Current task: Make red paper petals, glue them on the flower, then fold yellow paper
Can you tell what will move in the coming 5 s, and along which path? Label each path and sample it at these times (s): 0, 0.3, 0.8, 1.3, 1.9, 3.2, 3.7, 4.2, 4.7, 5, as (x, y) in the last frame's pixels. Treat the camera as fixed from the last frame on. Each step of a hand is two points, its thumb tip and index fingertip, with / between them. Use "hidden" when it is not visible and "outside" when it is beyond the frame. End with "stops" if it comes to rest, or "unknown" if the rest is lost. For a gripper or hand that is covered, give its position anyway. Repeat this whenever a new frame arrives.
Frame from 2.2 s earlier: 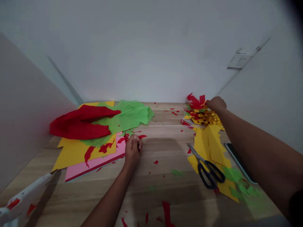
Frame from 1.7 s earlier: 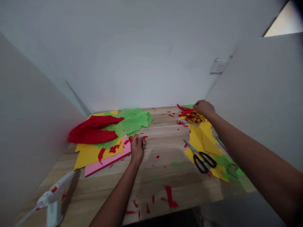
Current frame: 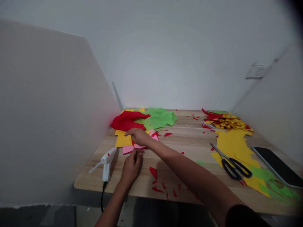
yellow paper sheet: (127, 129) (127, 129) (127, 129) (129, 127) (128, 124) hidden (186, 144) (186, 143) (204, 166) (191, 167)
red crepe paper sheet: (128, 120) (131, 119) (136, 116) (136, 116) (138, 116) (137, 122) stops
left hand: (140, 153)/(142, 153) (138, 153)/(140, 158) (143, 156)/(142, 158) (142, 157)/(142, 159) (142, 156)/(142, 159) (141, 153)/(140, 162) (147, 154)/(144, 157) (141, 152)/(139, 162) (170, 168)/(168, 154) (175, 181)/(180, 184)
right hand: (132, 136)/(124, 137) (128, 135)/(126, 130) (132, 132)/(133, 128) (127, 134)/(127, 130) (133, 130)/(133, 128) unknown

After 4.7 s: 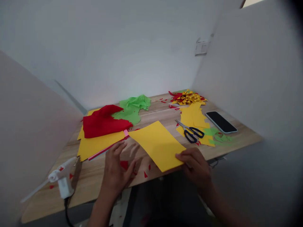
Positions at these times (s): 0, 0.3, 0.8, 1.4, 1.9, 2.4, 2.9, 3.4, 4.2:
yellow paper sheet: (159, 145) (152, 150) (145, 151) (140, 148) (140, 145) (143, 141) (155, 117) (159, 140) (156, 145)
left hand: (132, 158)/(126, 146) (140, 168)/(145, 168) (139, 157)/(135, 149) (166, 165)/(170, 152) (168, 158)/(171, 149) (157, 150)/(165, 142) (148, 120)/(145, 114) (147, 132)/(141, 127) (149, 118)/(148, 116)
right hand: (180, 158)/(174, 159) (174, 172)/(169, 172) (173, 150)/(175, 154) (173, 148)/(174, 151) (175, 148)/(175, 150) (189, 144)/(188, 140) (178, 124)/(190, 92) (165, 154)/(162, 150) (145, 119)/(147, 123)

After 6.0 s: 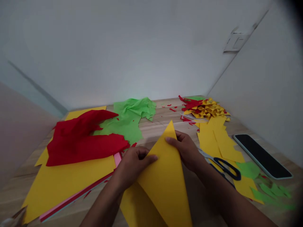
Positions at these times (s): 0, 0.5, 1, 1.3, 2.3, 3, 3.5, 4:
yellow paper sheet: (161, 183) (163, 178) (165, 177) (162, 178) (171, 177) (172, 175) (162, 187) outside
left hand: (158, 157)/(154, 166) (158, 155)/(154, 166) (157, 155)/(155, 164) (157, 154)/(154, 162) (153, 161)/(148, 168) (150, 157)/(145, 169) (148, 160)/(140, 175) (136, 208)/(124, 225)
right hand: (165, 139)/(164, 139) (174, 137)/(172, 138) (172, 136)/(172, 139) (171, 136)/(170, 138) (186, 128)/(187, 131) (191, 129)/(192, 132) (179, 130)/(182, 134) (160, 146)/(162, 147)

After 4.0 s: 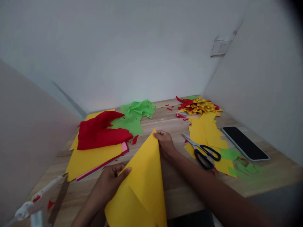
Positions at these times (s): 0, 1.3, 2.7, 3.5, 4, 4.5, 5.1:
yellow paper sheet: (142, 186) (141, 191) (143, 191) (145, 195) (160, 185) (179, 161) (165, 190)
left hand: (134, 168)/(127, 180) (134, 171)/(128, 183) (149, 143)/(144, 142) (140, 128)/(141, 132) (142, 127)/(144, 129) (139, 129)/(139, 129) (127, 143)/(129, 140)
right hand: (153, 133)/(155, 135) (163, 123)/(159, 128) (145, 143)/(149, 147) (143, 148)/(147, 151) (146, 142)/(146, 146) unknown

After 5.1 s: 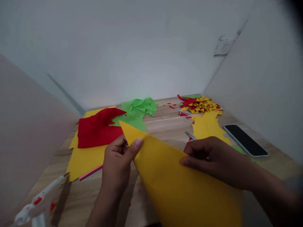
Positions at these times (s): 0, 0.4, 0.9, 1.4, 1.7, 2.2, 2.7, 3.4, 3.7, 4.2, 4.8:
yellow paper sheet: (185, 186) hidden hidden hidden hidden outside (150, 162) (169, 159) (173, 161) (166, 170) (164, 174)
left hand: (142, 140)/(140, 137) outside/(143, 205) unknown
right hand: (179, 160)/(189, 168) outside unknown

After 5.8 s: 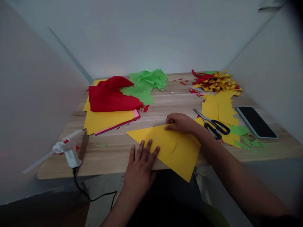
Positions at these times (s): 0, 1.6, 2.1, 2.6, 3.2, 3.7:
yellow paper sheet: (170, 145) (189, 144) (190, 154) (192, 155) (174, 132) (173, 130)
left hand: (157, 170)/(160, 147) (159, 130)/(151, 140) (161, 131)/(155, 141) (160, 132)/(158, 138) (160, 143)/(166, 141) (155, 147)/(159, 148)
right hand: (166, 128)/(169, 125) (226, 147)/(214, 141) (218, 144)/(225, 157) (222, 144)/(224, 157) (209, 160)/(200, 153) (158, 143)/(152, 133)

